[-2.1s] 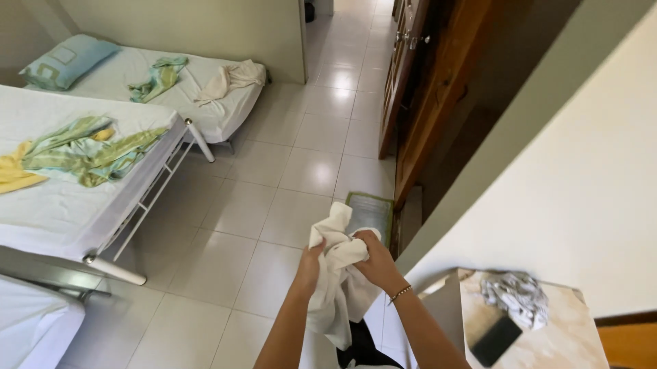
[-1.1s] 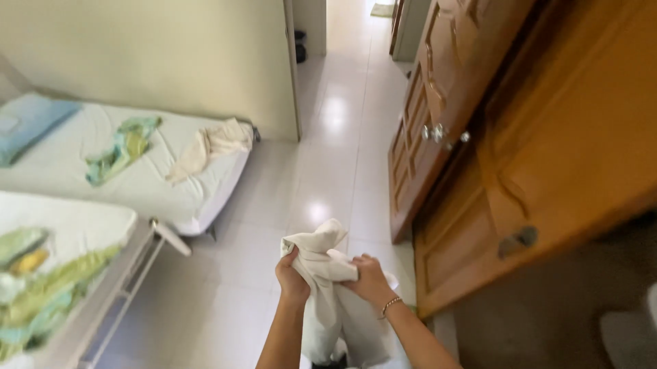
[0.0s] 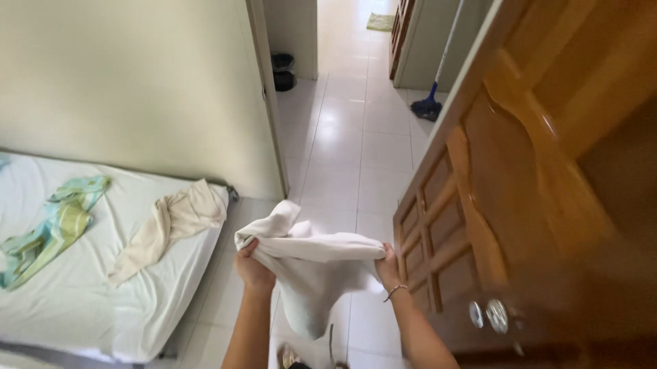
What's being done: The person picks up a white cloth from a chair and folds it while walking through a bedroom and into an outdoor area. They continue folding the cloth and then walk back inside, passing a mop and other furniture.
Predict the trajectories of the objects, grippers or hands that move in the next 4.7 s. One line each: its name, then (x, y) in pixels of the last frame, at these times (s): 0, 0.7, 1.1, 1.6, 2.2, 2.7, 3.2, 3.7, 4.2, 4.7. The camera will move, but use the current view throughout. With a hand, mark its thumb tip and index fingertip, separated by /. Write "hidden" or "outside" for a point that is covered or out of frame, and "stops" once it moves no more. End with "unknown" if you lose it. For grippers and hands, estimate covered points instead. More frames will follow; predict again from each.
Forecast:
white cloth: (310, 266) (317, 148) (336, 110) (377, 79) (390, 55) (409, 49) (426, 31) (417, 23) (410, 11) (416, 0)
left hand: (253, 240)/(259, 226) (319, 151)/(316, 136) (328, 90)/(332, 92) (357, 64)/(361, 67) (376, 37)/(379, 43) (397, 26)/(403, 30) (412, 10)/(409, 14) (407, 1)/(406, 4) outside outside
right hand: (375, 250)/(378, 243) (320, 134)/(325, 126) (337, 132)/(349, 120) (404, 71)/(399, 79) (432, 55)/(430, 61) (439, 63)/(438, 74) (453, 46)/(452, 54) (438, 29)/(436, 36) (422, 9)/(418, 16) outside

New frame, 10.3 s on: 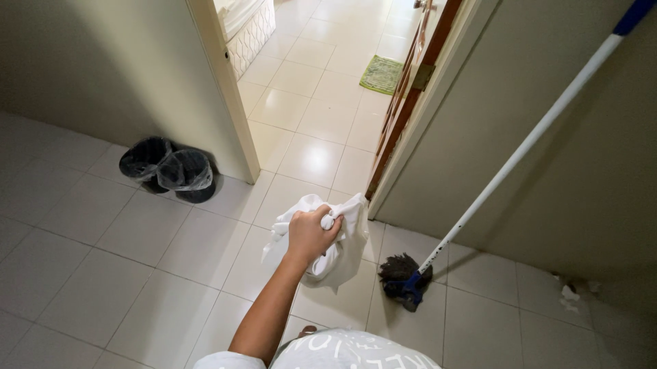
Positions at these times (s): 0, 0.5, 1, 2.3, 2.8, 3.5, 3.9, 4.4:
white cloth: (331, 246) (329, 255) (349, 261) outside outside outside outside outside
left hand: (342, 217)/(332, 215) (345, 224)/(335, 221) (385, 242)/(374, 237) outside outside outside outside outside

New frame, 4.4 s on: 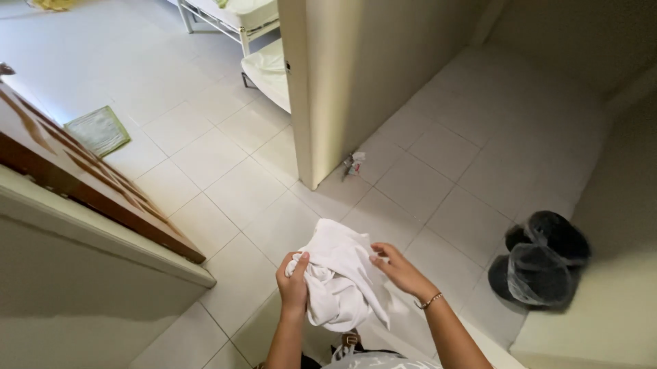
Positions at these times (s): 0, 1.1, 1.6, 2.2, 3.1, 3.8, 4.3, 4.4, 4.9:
white cloth: (337, 277) outside outside outside outside outside outside outside outside
left hand: (306, 255)/(308, 259) outside outside outside outside outside outside outside outside
right hand: (372, 258)/(373, 247) outside outside outside outside outside outside outside outside

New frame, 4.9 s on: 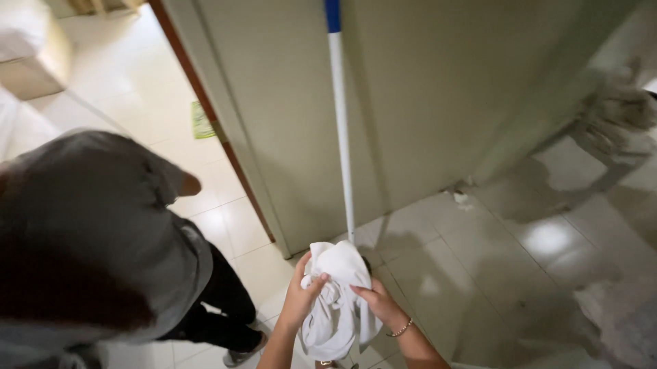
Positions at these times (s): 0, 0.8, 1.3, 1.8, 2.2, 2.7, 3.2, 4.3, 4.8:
white cloth: (337, 297) (369, 342) (391, 356) (398, 337) (387, 332) (390, 341) (363, 328) (378, 294) (468, 274)
left hand: (324, 276)/(314, 256) (353, 314)/(352, 317) (376, 331)/(374, 333) (357, 316)/(357, 315) (339, 316)/(339, 315) (334, 326)/(335, 326) (312, 314)/(315, 314) (378, 278)/(378, 274) (446, 247)/(449, 246)
right hand: (354, 286)/(346, 281) (381, 318)/(372, 308) (410, 333)/(408, 317) (446, 336)/(446, 332) (456, 339)/(455, 329) (474, 337)/(475, 331) (445, 315)/(443, 314) (395, 309)/(403, 283) (514, 302)/(527, 292)

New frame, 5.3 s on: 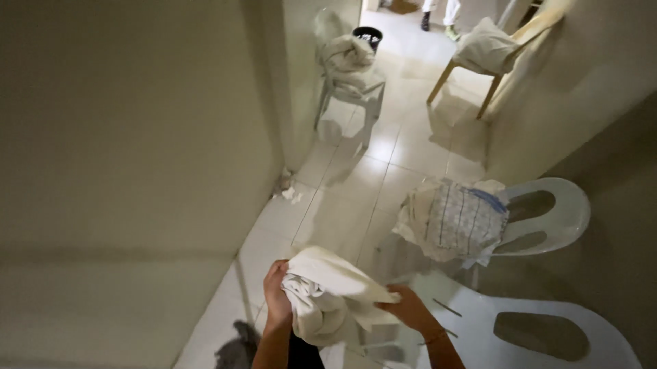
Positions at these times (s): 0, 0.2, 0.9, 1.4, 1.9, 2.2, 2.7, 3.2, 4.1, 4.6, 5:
white cloth: (328, 295) (331, 265) (320, 179) (389, 127) (407, 85) (414, 62) (446, 16) (456, 3) outside outside outside
left hand: (282, 264)/(291, 263) (284, 231)/(291, 231) (349, 172)/(352, 156) (386, 119)/(390, 116) (411, 75)/(415, 75) (411, 48)/(412, 52) outside outside outside outside outside
right hand: (377, 303)/(385, 286) (385, 264)/(387, 254) (342, 171)/(345, 159) (409, 120)/(412, 110) (427, 84)/(442, 70) (436, 62)/(437, 60) (464, 23)/(464, 23) (471, 3)/(473, 1) outside outside outside

